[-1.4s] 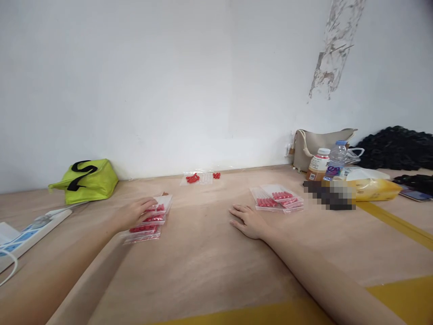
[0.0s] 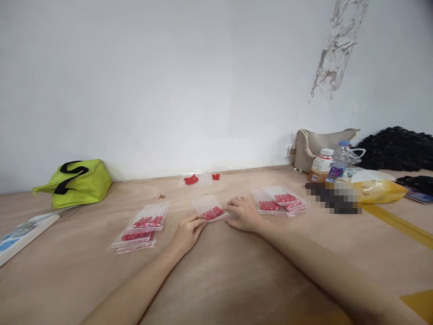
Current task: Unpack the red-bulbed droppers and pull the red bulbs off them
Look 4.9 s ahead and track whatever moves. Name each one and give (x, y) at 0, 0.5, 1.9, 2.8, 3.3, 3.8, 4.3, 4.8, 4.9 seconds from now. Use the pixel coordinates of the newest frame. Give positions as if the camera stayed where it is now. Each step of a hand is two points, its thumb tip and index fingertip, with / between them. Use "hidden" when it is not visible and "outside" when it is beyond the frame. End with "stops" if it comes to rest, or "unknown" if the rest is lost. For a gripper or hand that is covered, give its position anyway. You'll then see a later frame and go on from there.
clear zip bag of droppers: (208, 209) (211, 209) (208, 210) (204, 223) (208, 222) stops
bunch of three red-bulbed droppers: hidden hidden hidden hidden hidden hidden (222, 220) (230, 213) (230, 214)
left hand: (205, 224)/(210, 224) (212, 224)/(216, 225) (213, 221)/(215, 225) (216, 228)/(219, 227) (210, 229)/(209, 214) (211, 227)/(211, 215) (211, 229)/(211, 216) (208, 228)/(207, 215) (208, 228)/(207, 215)
right hand: (228, 221)/(222, 212) (224, 223)/(224, 225) (217, 222)/(215, 226) (224, 219)/(220, 219) (220, 232)/(217, 224) (220, 234)/(218, 222) (225, 231)/(222, 219) (232, 221)/(233, 208) (230, 216)/(233, 209)

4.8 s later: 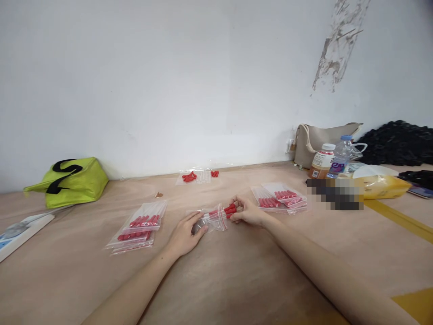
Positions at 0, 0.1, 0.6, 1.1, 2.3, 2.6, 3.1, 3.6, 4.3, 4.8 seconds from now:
clear zip bag of droppers: (209, 219) (209, 220) (206, 219) (206, 218) (209, 219) (212, 221) (210, 227) (208, 228) (200, 220) (197, 222)
bunch of three red-bulbed droppers: (229, 210) (228, 212) (250, 188) (240, 200) (235, 201) (236, 202) (240, 203) stops
pair of red-bulbed droppers: hidden hidden (211, 215) (211, 215) (211, 215) (211, 215) (215, 221) (219, 227) (244, 192) (250, 199)
left hand: (206, 226)/(205, 213) (206, 226)/(206, 213) (202, 226)/(202, 214) (202, 226)/(202, 214) (206, 225)/(205, 212) (209, 227)/(209, 213) (206, 239)/(208, 217) (206, 240)/(208, 219) (197, 218)/(197, 215) (205, 230)/(210, 218)
right hand: (230, 219)/(232, 206) (229, 213)/(232, 206) (252, 184)/(253, 182) (241, 206)/(236, 206) (239, 207)/(234, 210) (234, 211)/(234, 212) (218, 228)/(223, 218) (223, 231)/(225, 225) (246, 190)/(247, 188) (253, 202)/(247, 201)

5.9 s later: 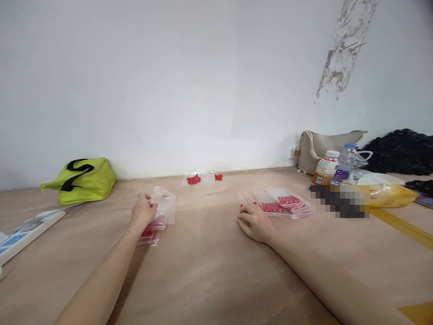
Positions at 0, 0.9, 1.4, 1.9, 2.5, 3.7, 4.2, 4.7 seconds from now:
clear zip bag of droppers: (155, 222) (154, 219) (205, 216) (210, 219) (211, 216) (214, 226) stops
left hand: (157, 202)/(152, 197) (165, 220)/(167, 222) (226, 225)/(226, 230) (207, 236)/(211, 238) (215, 233)/(210, 237) (207, 223)/(210, 214) (209, 233)/(208, 233) (209, 233)/(214, 231)
right hand: (240, 219)/(240, 222) (240, 220)/(238, 222) (232, 228)/(227, 219) (231, 227)/(228, 225) (223, 227)/(222, 229) (228, 232)/(229, 237) (228, 225)/(224, 221) (229, 230)/(219, 220)

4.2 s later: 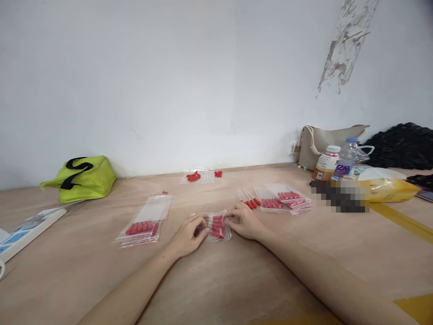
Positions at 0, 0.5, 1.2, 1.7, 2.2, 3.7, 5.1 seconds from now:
bunch of three red-bulbed droppers: hidden hidden (216, 222) (218, 219) (226, 222) (247, 205) (235, 207)
right hand: (227, 221)/(224, 217) (228, 226)/(219, 217) (225, 223)/(218, 221) (225, 223)/(219, 221) (232, 228)/(224, 222) (244, 203)/(244, 200) (232, 214)/(232, 209)

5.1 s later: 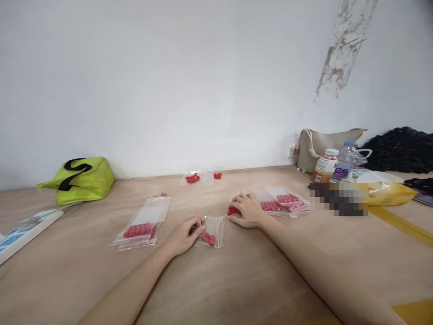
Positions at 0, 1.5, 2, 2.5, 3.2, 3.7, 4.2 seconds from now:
clear zip bag of droppers: (210, 231) (211, 231) (213, 230) (206, 229) (201, 230) (197, 230) (197, 230)
pair of red-bulbed droppers: (208, 237) (218, 232) (227, 227) (240, 209) (228, 203) (228, 204) (226, 208)
left hand: (204, 227)/(201, 232) (212, 237)/(217, 219) (213, 239)/(217, 221) (202, 235)/(207, 224) unknown
right hand: (231, 217)/(231, 212) (224, 233)/(221, 229) (227, 234)/(228, 228) (246, 202)/(244, 202) (227, 208)/(223, 207) (224, 213)/(224, 212) (225, 215)/(223, 212)

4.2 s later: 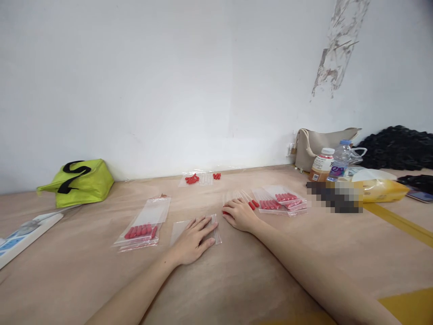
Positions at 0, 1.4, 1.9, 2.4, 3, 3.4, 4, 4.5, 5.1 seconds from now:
clear zip bag of droppers: (197, 230) (157, 209) stops
clear zip bag of droppers: (141, 230) (141, 230) hidden hidden (210, 232) (213, 233) (213, 236) stops
left hand: (214, 241)/(219, 223) (151, 203)/(148, 202) unknown
right hand: (224, 214)/(223, 212) (224, 233)/(220, 231) (224, 232)/(220, 231) (227, 224)/(224, 223) (236, 220)/(233, 219) (238, 226)/(237, 227) (234, 233)/(231, 236) (235, 232)/(231, 237) (241, 235)/(236, 237)

